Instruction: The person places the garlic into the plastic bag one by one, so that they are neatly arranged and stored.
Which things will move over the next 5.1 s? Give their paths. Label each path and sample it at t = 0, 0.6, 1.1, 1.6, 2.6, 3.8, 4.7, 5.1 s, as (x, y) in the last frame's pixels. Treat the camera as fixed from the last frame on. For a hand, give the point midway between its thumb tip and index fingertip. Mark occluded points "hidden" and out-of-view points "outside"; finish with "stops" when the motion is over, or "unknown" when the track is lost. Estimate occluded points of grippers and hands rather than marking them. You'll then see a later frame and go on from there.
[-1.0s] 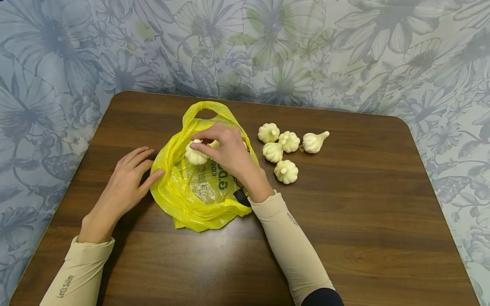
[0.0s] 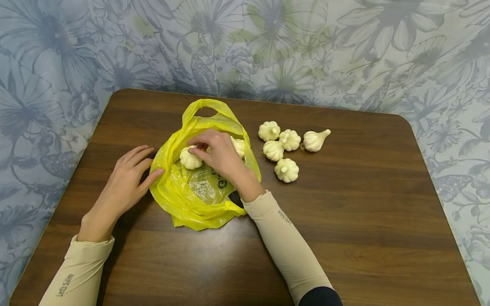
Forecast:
right hand: (186, 147) (191, 143) (197, 134) (212, 120) (228, 126) (275, 132) (287, 160) (282, 171)

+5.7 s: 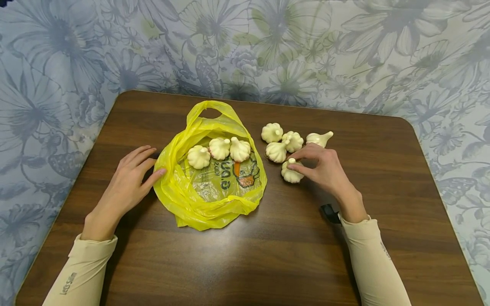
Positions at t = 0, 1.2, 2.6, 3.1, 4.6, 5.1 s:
white garlic bulb: (292, 171) (307, 153) (283, 142) (268, 139) (219, 147) (208, 154)
right hand: (290, 165) (311, 142) (286, 129) (271, 125) (215, 133) (202, 142)

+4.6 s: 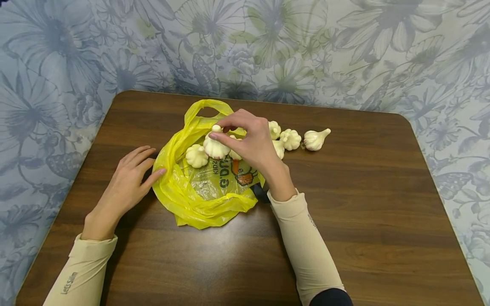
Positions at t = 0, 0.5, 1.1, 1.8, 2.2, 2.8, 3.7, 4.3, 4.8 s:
white garlic bulb: (217, 145) (206, 152) (191, 167) (190, 179) (194, 180) stops
right hand: (213, 132) (200, 140) (183, 157) (180, 172) (182, 171) (190, 156) (217, 139) (242, 133) (282, 124)

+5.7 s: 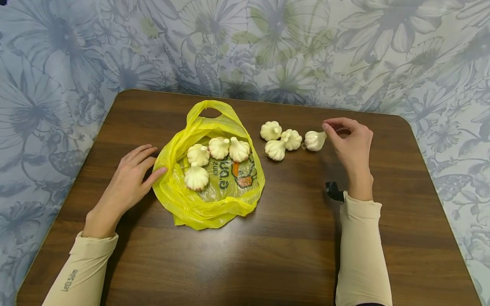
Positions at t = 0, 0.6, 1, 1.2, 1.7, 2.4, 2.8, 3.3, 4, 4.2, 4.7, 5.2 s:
white garlic bulb: (314, 141) (313, 139) (312, 141) (315, 134) (315, 132) (304, 133) (294, 136) (284, 139) (268, 145) (264, 145) (249, 149) (236, 150)
right hand: (326, 122) (324, 130) (325, 128) (331, 120) (329, 115) (315, 116) (304, 119) (290, 124) (273, 130) (268, 130) (250, 135) (234, 136)

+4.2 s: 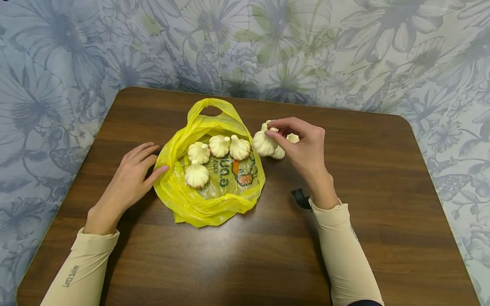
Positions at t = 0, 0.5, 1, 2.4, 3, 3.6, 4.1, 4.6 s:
white garlic bulb: (265, 143) (250, 147) (236, 147) (245, 169) stops
right hand: (269, 128) (251, 133) (235, 134) (237, 158) (245, 158) (249, 148) (266, 133) (287, 126)

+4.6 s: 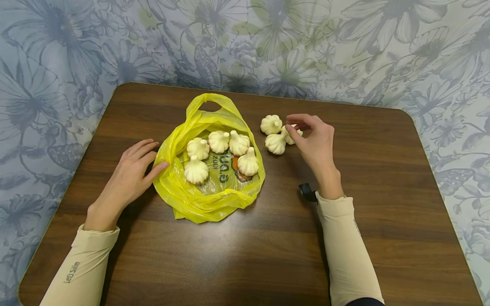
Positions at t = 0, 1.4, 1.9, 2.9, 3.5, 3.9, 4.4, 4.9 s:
white garlic bulb: (276, 144) (274, 147) (276, 146) (267, 142) (259, 144) (246, 148) (235, 148) (221, 150)
right hand: (287, 121) (279, 137) (281, 132) (274, 127) (265, 128) (249, 133) (237, 133) (219, 136)

